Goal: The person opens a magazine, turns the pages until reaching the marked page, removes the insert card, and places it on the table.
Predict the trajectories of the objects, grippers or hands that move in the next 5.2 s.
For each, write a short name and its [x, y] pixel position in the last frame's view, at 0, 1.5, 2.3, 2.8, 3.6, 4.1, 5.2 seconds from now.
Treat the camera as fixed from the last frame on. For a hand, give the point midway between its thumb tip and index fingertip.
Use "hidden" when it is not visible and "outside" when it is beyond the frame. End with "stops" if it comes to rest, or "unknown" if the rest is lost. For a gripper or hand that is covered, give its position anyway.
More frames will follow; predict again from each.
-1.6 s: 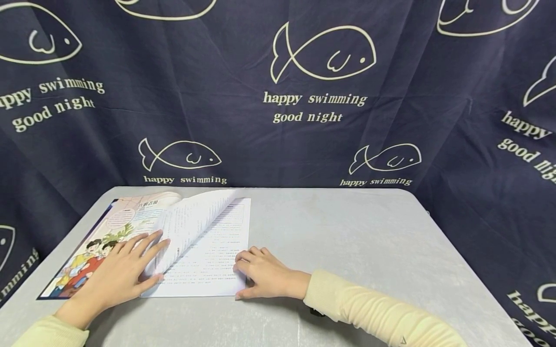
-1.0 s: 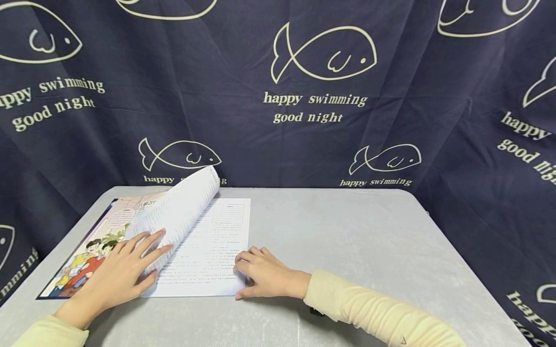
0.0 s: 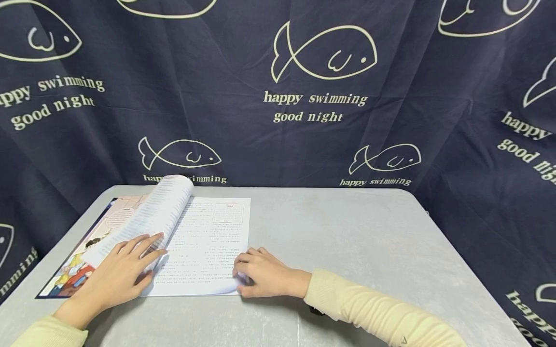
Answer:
left hand: [162, 263] [173, 276] [174, 278] [173, 275] [170, 267] [170, 262] [169, 257]
right hand: [241, 285] [239, 265] [238, 258] [240, 256] [242, 248] [242, 252] [238, 273]

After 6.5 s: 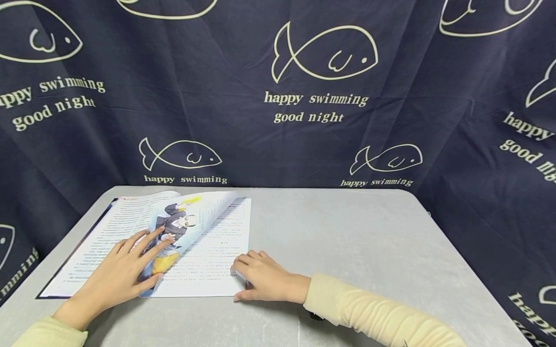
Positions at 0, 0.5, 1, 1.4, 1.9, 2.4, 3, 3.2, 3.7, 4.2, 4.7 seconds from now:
left hand: [170, 259] [169, 260] [167, 261] [168, 262] [161, 266] [164, 269] [172, 277] [173, 279] [172, 283] [172, 280] [170, 278]
right hand: [237, 288] [237, 287] [237, 287] [237, 285] [240, 283] [241, 279] [241, 270] [240, 267] [238, 262] [240, 261] [241, 253]

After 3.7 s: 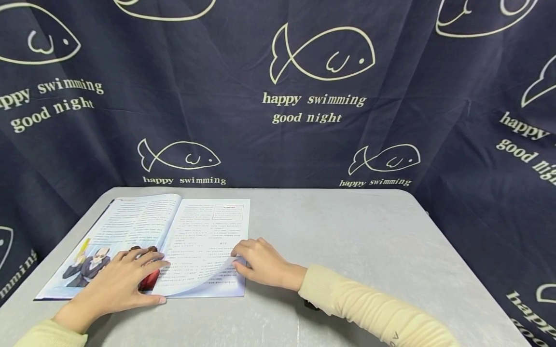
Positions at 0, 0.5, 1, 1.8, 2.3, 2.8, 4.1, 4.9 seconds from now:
left hand: [171, 283] [171, 280] [169, 279] [167, 266] [164, 259] stops
right hand: [237, 262] [239, 261] [240, 253] [238, 261] [236, 275] [236, 286] stops

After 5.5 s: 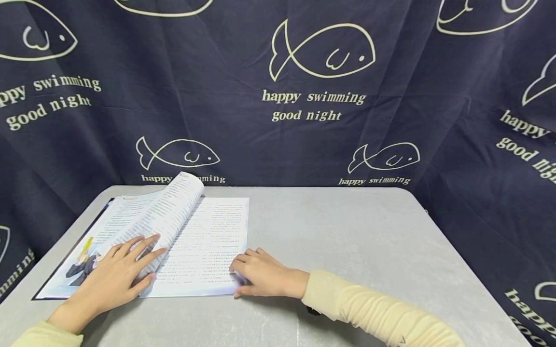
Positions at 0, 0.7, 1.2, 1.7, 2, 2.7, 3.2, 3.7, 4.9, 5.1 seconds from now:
left hand: [164, 263] [159, 266] [162, 269] [169, 276] [171, 278] [173, 281] [174, 281] [172, 277] [164, 260] [161, 256]
right hand: [237, 287] [240, 282] [240, 276] [239, 273] [237, 270] [235, 265] [234, 261] [235, 257] [237, 268] [236, 273]

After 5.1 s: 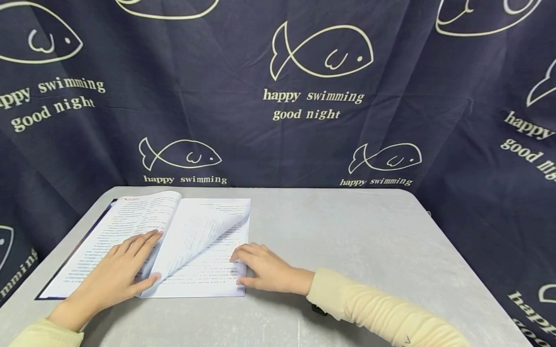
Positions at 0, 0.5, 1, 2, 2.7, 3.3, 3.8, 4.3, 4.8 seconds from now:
left hand: [165, 256] [171, 252] [173, 253] [173, 256] [168, 259] [165, 262] [170, 264] [177, 271] [178, 276]
right hand: [239, 273] [243, 276] [245, 278] [245, 280] [245, 280] [247, 276] [247, 269] [245, 261] [240, 252]

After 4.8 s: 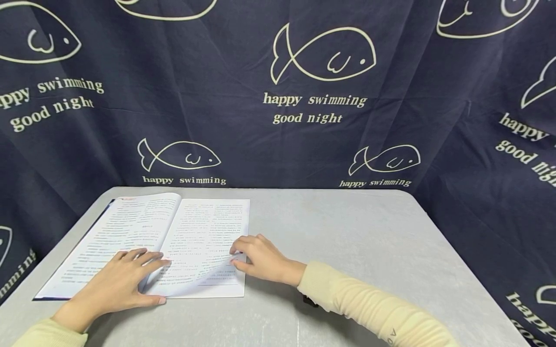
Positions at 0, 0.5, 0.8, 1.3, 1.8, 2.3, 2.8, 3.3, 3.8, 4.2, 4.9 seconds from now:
left hand: [172, 282] [172, 282] [171, 279] [169, 274] [167, 264] [162, 257] [163, 257] [163, 260] stops
right hand: [235, 261] [234, 256] [236, 254] [238, 247] [238, 255] [236, 270] [237, 279] [238, 283] [238, 287] stops

